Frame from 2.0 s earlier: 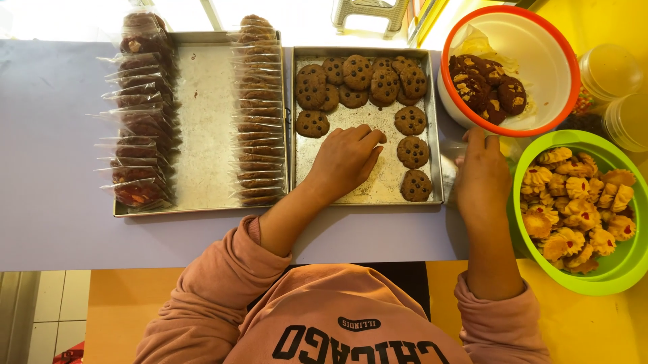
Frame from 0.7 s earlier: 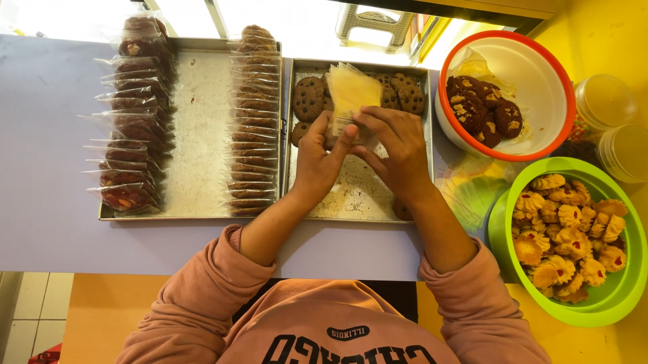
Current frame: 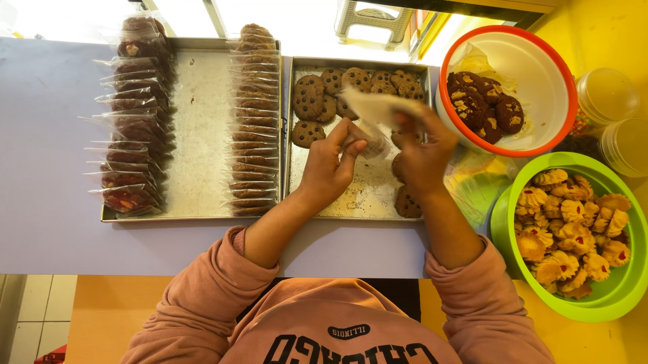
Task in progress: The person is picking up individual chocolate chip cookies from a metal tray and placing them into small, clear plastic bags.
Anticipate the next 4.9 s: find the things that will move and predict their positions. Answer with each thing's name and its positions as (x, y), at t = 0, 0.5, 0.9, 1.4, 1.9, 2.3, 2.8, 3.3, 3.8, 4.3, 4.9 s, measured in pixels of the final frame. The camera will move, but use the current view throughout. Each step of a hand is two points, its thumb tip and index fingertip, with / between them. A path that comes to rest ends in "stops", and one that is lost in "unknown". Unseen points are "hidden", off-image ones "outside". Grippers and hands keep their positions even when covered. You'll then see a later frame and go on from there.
stack of clear plastic bags: (380, 108) (548, 88) (558, 104) (465, 102) (352, 96) (359, 97) (363, 105) (354, 124) (379, 130) (389, 123) (513, 100)
clear plastic bag with label: (371, 140) (427, 154) (447, 174) (459, 188) stops
small clear plastic bag: hidden hidden hidden hidden hidden hidden hidden hidden (356, 140) (377, 164) (399, 183)
left hand: (363, 141)/(362, 146) (392, 165)/(390, 165) (428, 174)/(425, 138) (399, 140)/(414, 132) (336, 125)/(359, 110) (358, 138)/(352, 103) (350, 134)/(356, 111) (361, 140)/(360, 138) (357, 150)/(347, 159) (365, 160)/(365, 174) (377, 192)/(365, 194)
right hand: (397, 111)/(393, 105) (557, 119)/(580, 117) (564, 137)/(594, 137) (464, 124)/(471, 96) (349, 153)/(351, 114) (350, 147)/(354, 111) (361, 142)/(359, 112) (341, 164)/(358, 117) (379, 126)/(372, 120) (403, 117)/(398, 115) (529, 104)/(548, 94)

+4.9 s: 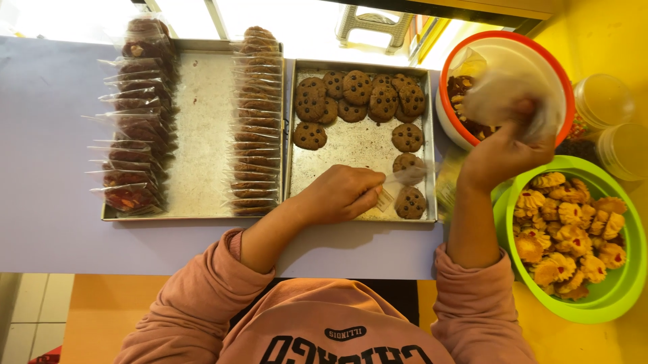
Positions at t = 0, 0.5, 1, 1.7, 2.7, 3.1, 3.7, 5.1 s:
stack of clear plastic bags: (511, 103) (474, 127) (452, 173) stops
small clear plastic bag: (400, 184) (365, 126) (363, 130) (352, 139) (346, 135) (345, 133) (347, 134) (350, 138)
left hand: (378, 193)/(366, 195) (343, 136)/(365, 139) (344, 131)/(358, 131) (351, 132)/(357, 122) (356, 134)/(349, 116) stops
right hand: (527, 107)/(545, 97) (482, 138)/(480, 116) (439, 174)/(452, 148) (360, 118)/(360, 115) (348, 134)/(356, 127) (356, 131)/(350, 120) (357, 135)/(349, 121) (361, 132)/(352, 126)

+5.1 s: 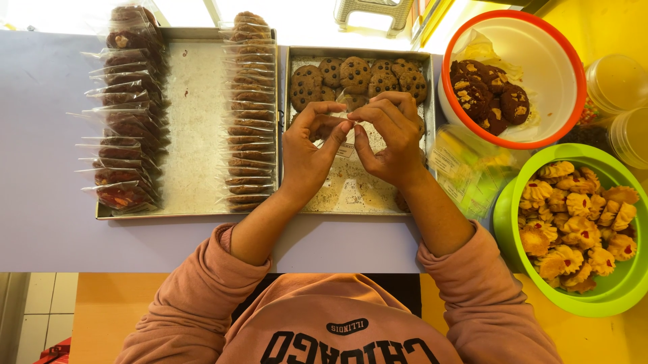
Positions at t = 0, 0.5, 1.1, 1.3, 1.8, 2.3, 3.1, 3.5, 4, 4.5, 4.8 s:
dark chocolate cookie with nuts: (514, 104) (514, 104) (512, 98) (512, 97) (511, 94) (526, 91) (558, 43) (557, 58) (435, 63) (381, 106) (375, 115)
left hand: (350, 122)/(343, 108) (349, 121)/(343, 108) (351, 124)/(340, 112) (351, 124)/(343, 113) (350, 123)/(341, 112) (350, 124)/(343, 114) (352, 127)/(345, 116) (353, 127)/(345, 116) (355, 129)/(346, 116) (356, 132)/(346, 111) (360, 135)/(351, 110)
right hand: (358, 123)/(349, 117) (359, 122)/(349, 117) (498, 63)/(516, 31) (528, 96)/(536, 64) (510, 107)/(509, 73) (525, 108)/(532, 80) (568, 54)/(576, 38) (563, 61)/(583, 52) (439, 61)/(467, 51) (382, 107)/(398, 92) (377, 112)/(389, 96)

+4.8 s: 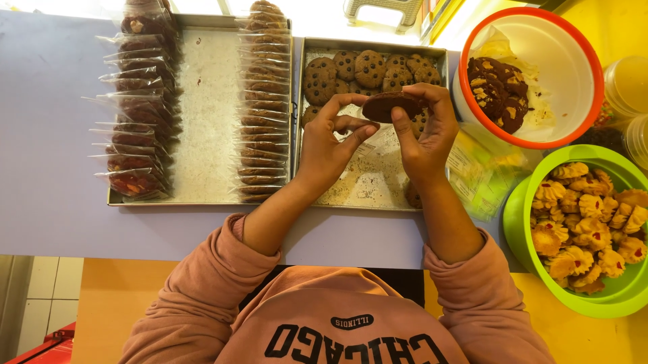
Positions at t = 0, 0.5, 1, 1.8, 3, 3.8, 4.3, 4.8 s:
small clear plastic bag: (371, 131) (376, 132) (375, 132) (375, 128) (366, 128) (367, 130) (355, 120) (349, 108)
dark chocolate cookie with nuts: (393, 108) (388, 113) (384, 112) (383, 111) (364, 134) (365, 136) (355, 127) (347, 114)
left hand: (376, 128)/(369, 102) (378, 130)/(375, 100) (376, 126)/(372, 96) (385, 137)/(372, 94) (377, 126)/(364, 88) (377, 124)/(364, 89) (369, 117)/(354, 85) (357, 108)/(334, 83)
right hand: (396, 105)/(409, 89) (392, 108)/(406, 92) (388, 106)/(397, 90) (395, 101)/(403, 90) (392, 110)/(385, 108) (397, 113)/(377, 111) (412, 106)/(407, 76) (349, 137)/(379, 75)

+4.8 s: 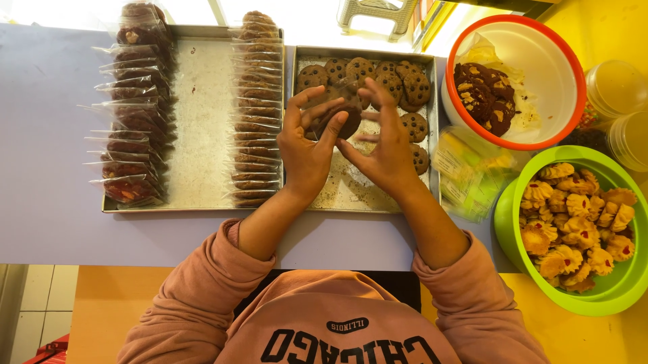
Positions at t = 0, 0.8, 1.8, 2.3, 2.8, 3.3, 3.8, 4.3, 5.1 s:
small clear plastic bag: (339, 113) (362, 108) (370, 97) (350, 113) (351, 112) (353, 114) (353, 116) stops
dark chocolate cookie with nuts: (337, 118) (363, 118) (370, 107) (350, 117) (351, 115) (353, 116) (353, 117) (352, 119) (355, 121)
left hand: (346, 112)/(323, 89) (360, 130)/(327, 89) (329, 110)/(331, 87) (334, 108)/(340, 106) (342, 110)/(343, 115) (343, 115)/(340, 129) (338, 117)/(331, 135) (339, 124)/(331, 144) (339, 127)/(333, 143)
right hand: (340, 141)/(367, 81) (349, 127)/(353, 99) (373, 110)/(379, 97) (359, 117)/(362, 105) (370, 111)/(365, 110) (384, 107)/(382, 124) (381, 117)/(385, 137) (376, 120)/(386, 145) (379, 124)/(391, 149)

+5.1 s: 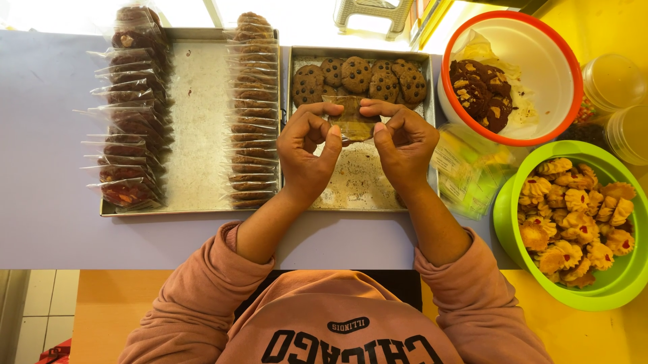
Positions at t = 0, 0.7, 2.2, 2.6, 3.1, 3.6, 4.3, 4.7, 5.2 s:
small clear plastic bag: (350, 118) (350, 118) (356, 123) (356, 119) (370, 102) (369, 98) (141, 208) (125, 209) (129, 201)
dark chocolate cookie with nuts: (350, 120) (350, 120) (358, 126) (357, 120) (372, 103) (372, 99) (142, 208) (126, 209) (129, 201)
left hand: (334, 127)/(329, 142) (335, 124)/(329, 146) (345, 117)/(346, 108) (343, 120)/(340, 111) (302, 148)/(245, 108) (163, 187)/(81, 144) (133, 195)/(90, 161) (127, 193)/(94, 176) (93, 203)/(79, 163)
right hand: (374, 122)/(386, 147) (374, 123)/(387, 147) (349, 128)/(357, 107) (353, 124)/(360, 107) (380, 115)/(386, 103) (377, 110)/(389, 104) (149, 218)/(158, 204) (138, 219)/(141, 205) (126, 209)/(128, 191)

